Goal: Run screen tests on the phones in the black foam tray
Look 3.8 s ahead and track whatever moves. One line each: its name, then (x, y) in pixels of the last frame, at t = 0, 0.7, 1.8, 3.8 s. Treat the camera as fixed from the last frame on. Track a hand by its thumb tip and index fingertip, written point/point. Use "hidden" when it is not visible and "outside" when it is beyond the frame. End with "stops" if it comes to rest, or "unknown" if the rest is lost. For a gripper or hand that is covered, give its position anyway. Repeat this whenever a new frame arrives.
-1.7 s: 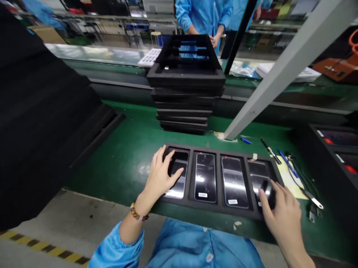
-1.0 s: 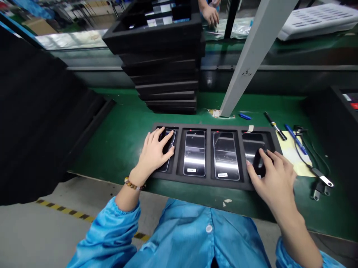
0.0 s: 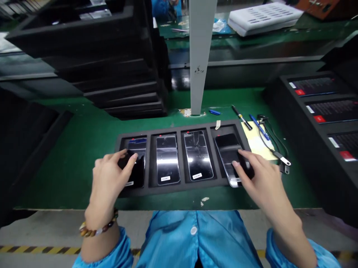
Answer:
blue-edged smartphone: (134, 162) (132, 168) (137, 182) (137, 182)
silver-edged smartphone: (167, 159) (167, 159) (172, 163) (169, 178)
smartphone with white label: (198, 155) (201, 158) (204, 168) (204, 168)
blue-edged smartphone: (232, 159) (236, 160) (236, 160) (239, 162)
long blue pen: (260, 127) (260, 127) (263, 127) (294, 182)
left hand: (136, 154)/(130, 148) (137, 133)/(131, 144) (175, 144)/(165, 141) (239, 147)/(235, 134)
right hand: (238, 161)/(240, 149) (184, 133)/(192, 133) (264, 134)/(264, 135) (267, 165)/(270, 175)

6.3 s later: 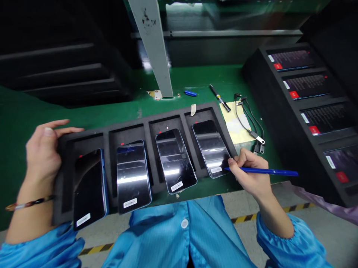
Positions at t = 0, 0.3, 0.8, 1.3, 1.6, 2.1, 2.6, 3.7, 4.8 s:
long blue pen: (261, 171) (262, 170) (262, 184) (199, 204) (197, 202) (197, 202) (196, 201) (124, 238) outside
left hand: (55, 127)/(71, 121) (63, 127)/(72, 120) (68, 129)/(71, 122) (66, 133)/(74, 123) (68, 134)/(73, 124) (69, 134)/(74, 124) (70, 133)/(74, 124) (69, 136)/(75, 128) (72, 135)/(78, 130)
right hand: (228, 159)/(244, 172) (230, 157)/(244, 170) (224, 167)/(240, 177) (190, 180)/(203, 196) (189, 180)/(203, 195) (189, 180)/(205, 195) (189, 180)/(205, 196) (141, 200)/(153, 217) (94, 227)/(105, 239)

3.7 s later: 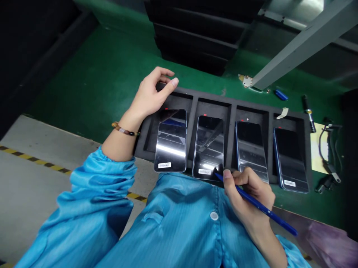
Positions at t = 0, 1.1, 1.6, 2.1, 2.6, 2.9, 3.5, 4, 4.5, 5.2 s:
long blue pen: (256, 203) (234, 209) (195, 199) (190, 199) (195, 196) (202, 207) (357, 158) (309, 109) stops
left hand: (179, 84)/(175, 78) (177, 84)/(174, 82) (178, 87)/(174, 85) (181, 90)/(174, 77) (182, 93)/(175, 79) (174, 84)/(172, 76) (178, 176)/(194, 175) (155, 166)/(178, 133) (168, 138)/(171, 123) (181, 131)/(183, 114)
right hand: (224, 173)/(240, 194) (195, 176)/(212, 191) (178, 167)/(191, 189) (175, 166)/(188, 189) (179, 165)/(191, 187) (180, 173)/(194, 195) (335, 158)/(345, 152) (305, 123)/(300, 106) (309, 163)/(314, 144) (276, 156)/(289, 138)

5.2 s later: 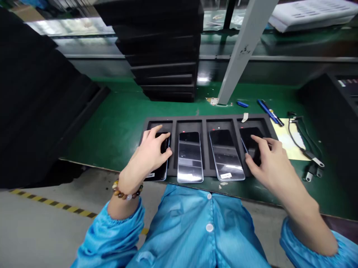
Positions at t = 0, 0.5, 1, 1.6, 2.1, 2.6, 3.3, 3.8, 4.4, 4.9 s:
blue-edged smartphone: (159, 156) (159, 156) (167, 140) stops
silver-edged smartphone: (190, 156) (190, 156) (191, 156) (190, 160) (190, 159) (191, 149) stops
smartphone with white label: (226, 154) (226, 154) (223, 154) (219, 151) (219, 155) (225, 153) stops
blue-edged smartphone: (257, 150) (257, 154) (265, 159) stops
left hand: (167, 147)/(168, 135) (167, 144)/(169, 137) (190, 169)/(198, 150) (180, 168)/(202, 149) (178, 159)/(203, 150) (172, 160)/(192, 145) (148, 150)/(144, 133) (155, 130)/(153, 123) (161, 144)/(164, 139) (168, 150)/(171, 142)
right hand: (248, 153)/(255, 136) (250, 156)/(254, 141) (223, 163)/(235, 144) (218, 156)/(230, 141) (223, 156)/(235, 141) (273, 168)/(263, 154) (212, 151)/(204, 141) unknown

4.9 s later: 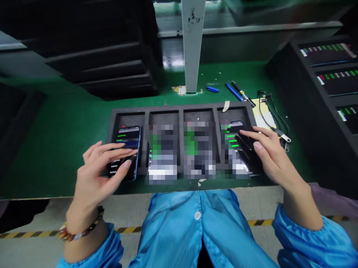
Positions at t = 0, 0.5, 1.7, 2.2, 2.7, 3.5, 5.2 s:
short black USB adapter cable: (279, 118) (279, 118) (279, 118) (294, 147) (322, 202) (271, 187) (260, 186)
left hand: (132, 162)/(133, 153) (137, 165)/(141, 155) (177, 171)/(194, 163) (228, 171)/(244, 166) (233, 167)/(251, 161) (240, 124)/(241, 118) (196, 142)/(201, 120)
right hand: (256, 146)/(243, 133) (266, 154)/(252, 142) (275, 100)/(277, 104) unknown

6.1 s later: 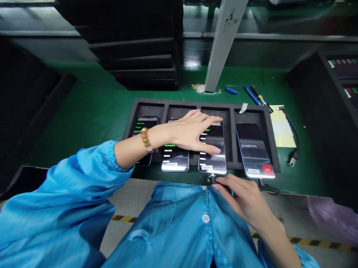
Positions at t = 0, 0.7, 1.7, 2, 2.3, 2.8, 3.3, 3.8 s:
short black USB adapter cable: (225, 189) (226, 187) (217, 187) (217, 187) (217, 187) (217, 187) (217, 187) hidden
short black USB adapter cable: (293, 132) (293, 132) (236, 185) (214, 206) (189, 200) (187, 191) (184, 186) (181, 179)
left hand: (219, 154)/(222, 120) (223, 140)/(222, 118) (176, 136)/(182, 118) (175, 136)/(181, 118) (175, 142)/(180, 119) (172, 157)/(182, 121) (175, 151)/(181, 120) (160, 139)/(168, 119)

